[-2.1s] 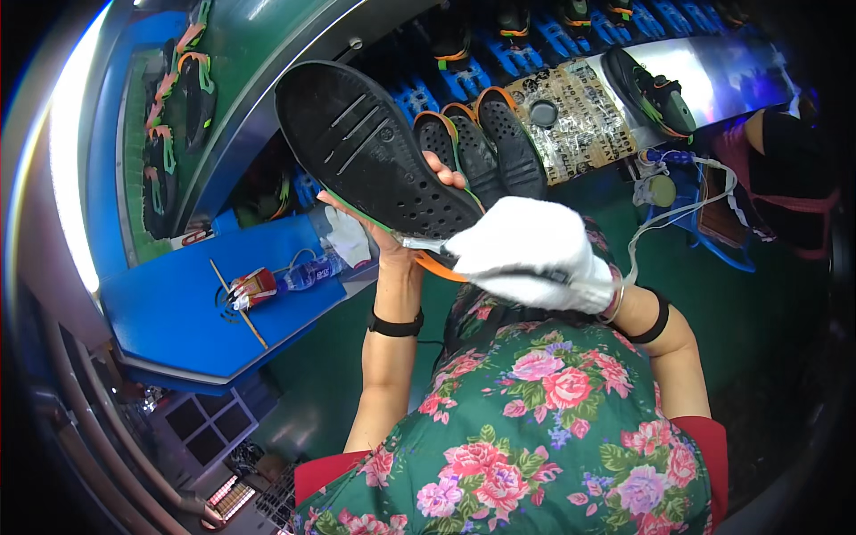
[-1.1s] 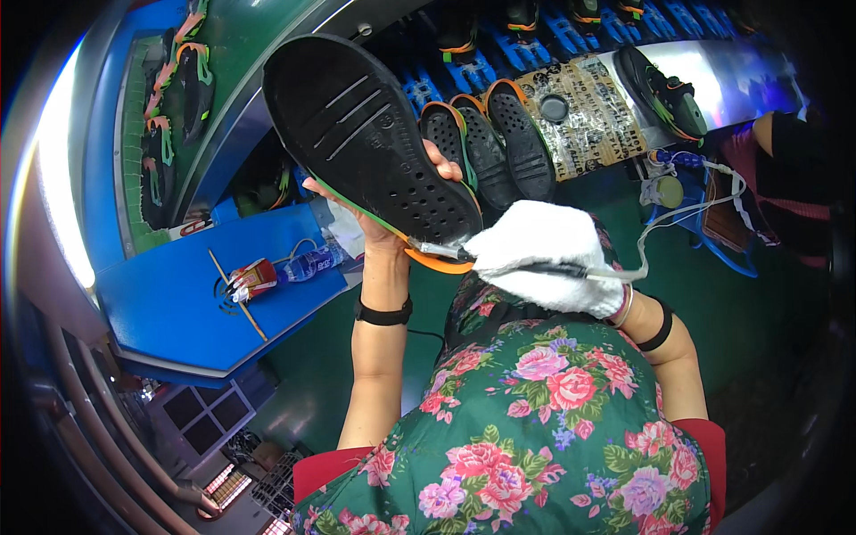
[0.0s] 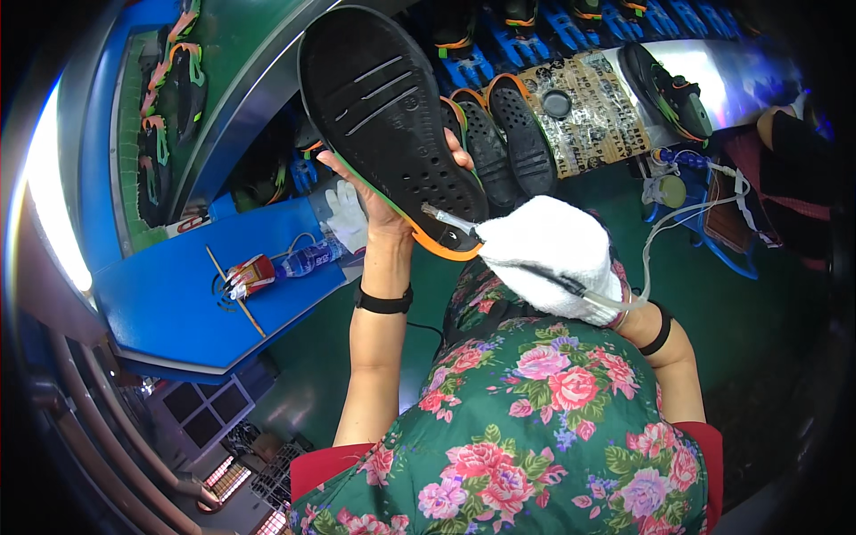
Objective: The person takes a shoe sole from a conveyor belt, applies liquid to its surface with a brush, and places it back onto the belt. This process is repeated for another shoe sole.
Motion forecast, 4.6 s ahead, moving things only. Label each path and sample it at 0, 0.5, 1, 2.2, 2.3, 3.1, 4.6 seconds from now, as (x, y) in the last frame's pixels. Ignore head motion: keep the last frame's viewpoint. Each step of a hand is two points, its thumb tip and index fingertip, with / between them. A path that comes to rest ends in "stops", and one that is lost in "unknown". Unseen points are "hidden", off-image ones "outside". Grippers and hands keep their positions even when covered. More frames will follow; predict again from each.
glue brush with feed tube: (500, 243) (495, 278) (505, 262) (523, 188) (509, 168) (510, 169) (494, 233)
black sole with orange and green trim: (395, 136) (455, 154) (480, 165) (478, 175) (480, 182) (458, 174) (395, 145)
left hand: (305, 167)/(430, 121) (348, 139)/(478, 127) (413, 123)/(501, 151) (410, 194)/(491, 153) (419, 194)/(497, 157) (405, 185)/(483, 144) (346, 162)/(427, 105)
right hand: (498, 259)/(490, 247) (499, 298)/(480, 295) (509, 283)/(496, 278) (522, 209)/(515, 192) (527, 203)/(496, 177) (516, 196)/(502, 168) (495, 253)/(487, 242)

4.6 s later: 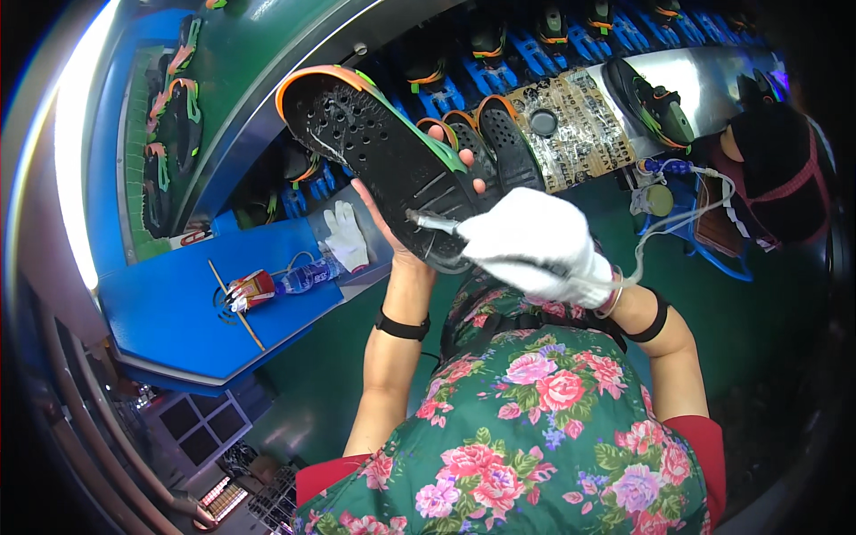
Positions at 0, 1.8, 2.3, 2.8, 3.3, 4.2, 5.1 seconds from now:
glue brush with feed tube: (481, 241) (486, 259) (533, 124) (490, 253) (537, 195) (597, 192) (594, 157)
black sole with orange and green trim: (391, 163) (442, 141) (479, 185) (428, 152) (210, 111) hidden hidden
left hand: (345, 179)/(419, 126) (374, 151)/(465, 125) (433, 178)/(499, 174) (379, 159)/(442, 134) (174, 148)/(208, 80) outside (396, 90)/(376, 87)
right hand: (483, 260)/(475, 249) (485, 287)/(480, 273) (522, 140)/(501, 123) (490, 264)/(478, 250) (551, 198)/(539, 181) (592, 192)/(586, 178) (589, 159)/(575, 143)

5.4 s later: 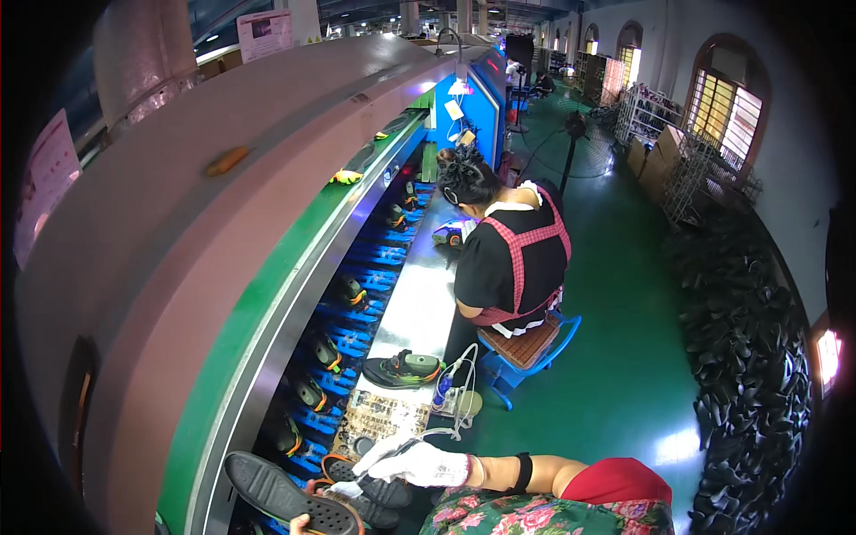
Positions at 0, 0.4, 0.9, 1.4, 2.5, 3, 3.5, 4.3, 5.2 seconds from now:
glue brush with feed tube: (376, 468) (348, 471) (361, 436) (375, 411) (372, 476) (375, 471) (391, 493) (390, 479) (414, 489)
black sole with orange and green trim: (289, 500) (345, 499) (358, 474) (371, 459) (366, 481) (376, 488) (358, 496) (326, 492) (318, 500)
left hand: (323, 496)/(308, 491) (340, 480)/(334, 467) (334, 465)/(343, 440) (335, 486)/(333, 448) (349, 511)/(358, 460) (355, 520)/(360, 473) (355, 523)/(364, 480) (309, 531)/(345, 464) outside/(328, 479)
right hand: (376, 473)/(360, 469) (356, 475)/(341, 478) (367, 450)/(346, 447) (376, 423)/(362, 415) (388, 475)/(371, 472) (394, 482)/(376, 479) (404, 494)/(388, 495) (405, 489)/(384, 488) (423, 494)/(412, 493)

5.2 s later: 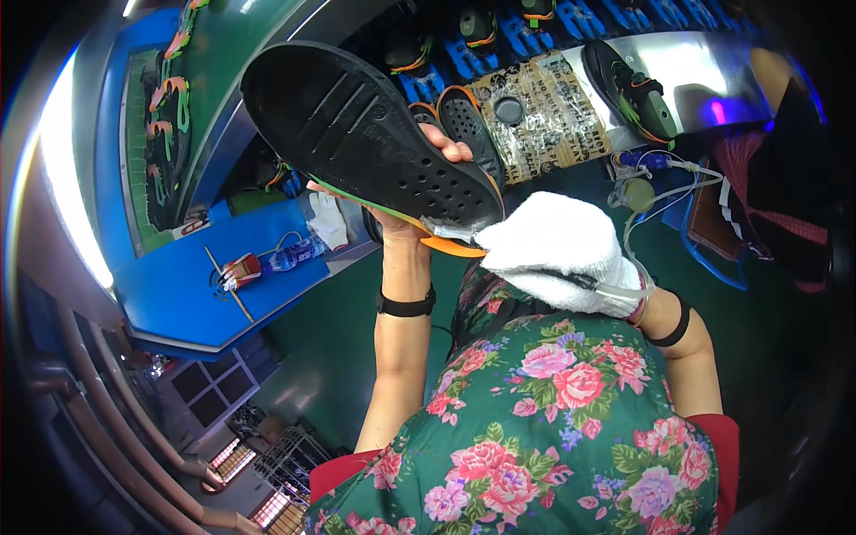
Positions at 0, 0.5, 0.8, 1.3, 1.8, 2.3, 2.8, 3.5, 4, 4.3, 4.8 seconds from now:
glue brush with feed tube: (506, 254) (507, 258) (498, 271) (513, 247) (502, 271) (505, 255) (542, 182) (557, 163) (542, 181) (541, 184) (554, 145)
black sole with orange and green trim: (377, 150) (377, 146) (380, 141) (400, 137) (439, 146) (482, 158) (494, 169) (499, 157) (508, 170) (498, 162) (461, 129)
left hand: (318, 188)/(418, 131) (325, 174)/(425, 136) (298, 190)/(426, 128) (309, 180)/(439, 124) (331, 147)/(469, 118) (419, 115)/(497, 130) (480, 168)/(508, 155) (428, 178)/(505, 139) (456, 184)/(534, 152) (451, 176)/(531, 151) (409, 148)/(488, 105)
right hand: (506, 268)/(497, 260) (512, 274)/(495, 265) (503, 286)/(482, 277) (512, 262)/(501, 247) (509, 284)/(490, 280) (512, 277)/(496, 272) (537, 194)/(527, 177) (557, 186)/(551, 171) (557, 205)/(537, 181) (554, 218)/(529, 178) (552, 181)/(548, 160)

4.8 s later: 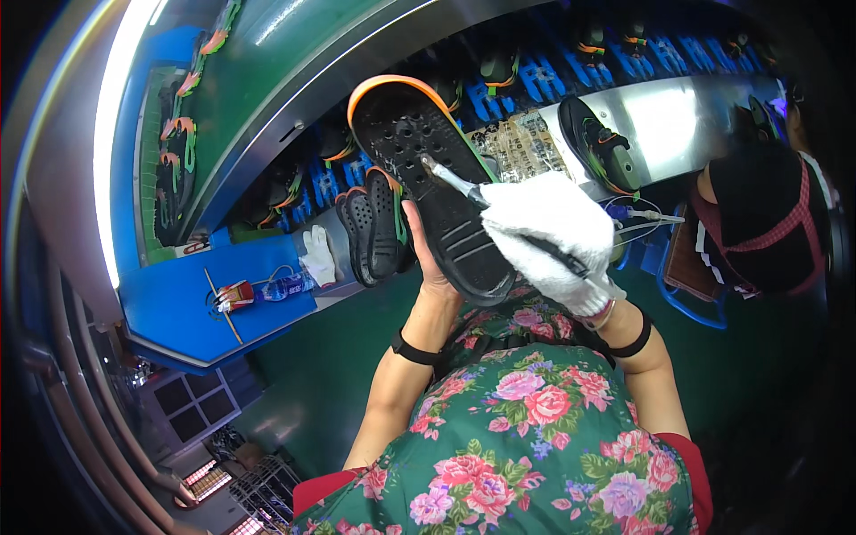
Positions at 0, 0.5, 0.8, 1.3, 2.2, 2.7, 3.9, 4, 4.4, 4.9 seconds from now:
glue brush with feed tube: (498, 211) (471, 242) (474, 256) (481, 311) (505, 301) (496, 321) (472, 310) (472, 306) (513, 206) (504, 199)
black sole with orange and green trim: (435, 190) (406, 174) (406, 184) (420, 203) (482, 202) (507, 205) (430, 198) (424, 196) (189, 194) hidden
left hand: (390, 205)/(459, 170) (368, 196)/(448, 145) (367, 198)/(448, 146) (366, 207)/(442, 154) (401, 202)/(496, 180) (433, 203)/(485, 196) (394, 194)/(461, 178) (387, 193)/(455, 177) (196, 189)/(238, 123) (315, 45)/(293, 31)
right hand: (497, 241)/(490, 225) (477, 274)/(460, 257) (475, 282)/(460, 272) (486, 316)/(476, 308) (512, 316)/(497, 310) (505, 333)/(484, 333) (475, 308)/(458, 298) (471, 312)/(458, 300) (521, 206)/(515, 187) (509, 196)/(503, 182)

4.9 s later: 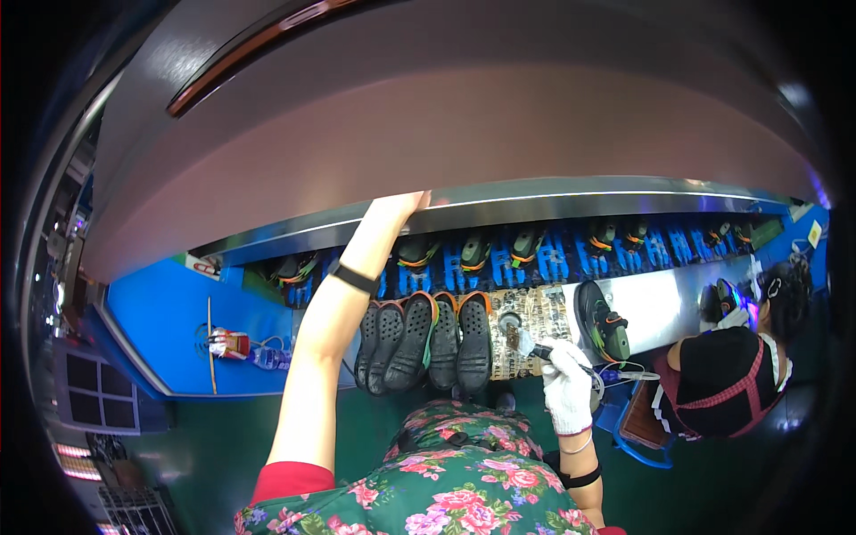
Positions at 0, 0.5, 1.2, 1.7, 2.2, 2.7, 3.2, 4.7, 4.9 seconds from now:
glue brush with feed tube: (552, 356) (571, 383) (573, 386) (569, 382) (563, 361) (526, 370) (538, 350) (511, 404) (505, 422)
black sole with orange and green trim: hidden hidden (441, 378) (507, 404) (508, 373) (505, 365) (488, 359) (462, 344) (459, 338)
left hand: (449, 162)/(430, 133) (501, 140)/(499, 119) (402, 291)/(418, 292) (464, 369)/(536, 390) (447, 346)/(529, 348) (446, 349)/(517, 338) (440, 345)/(491, 321) (401, 335)/(493, 332) (401, 328)/(491, 323)
right hand: (559, 354)/(554, 343) (573, 386)/(571, 374) (575, 391)/(571, 372) (566, 392)/(564, 375) (558, 366)/(562, 349) (525, 390)/(520, 376) (535, 368)/(540, 352) (505, 421)/(504, 411) (498, 433)/(500, 423)

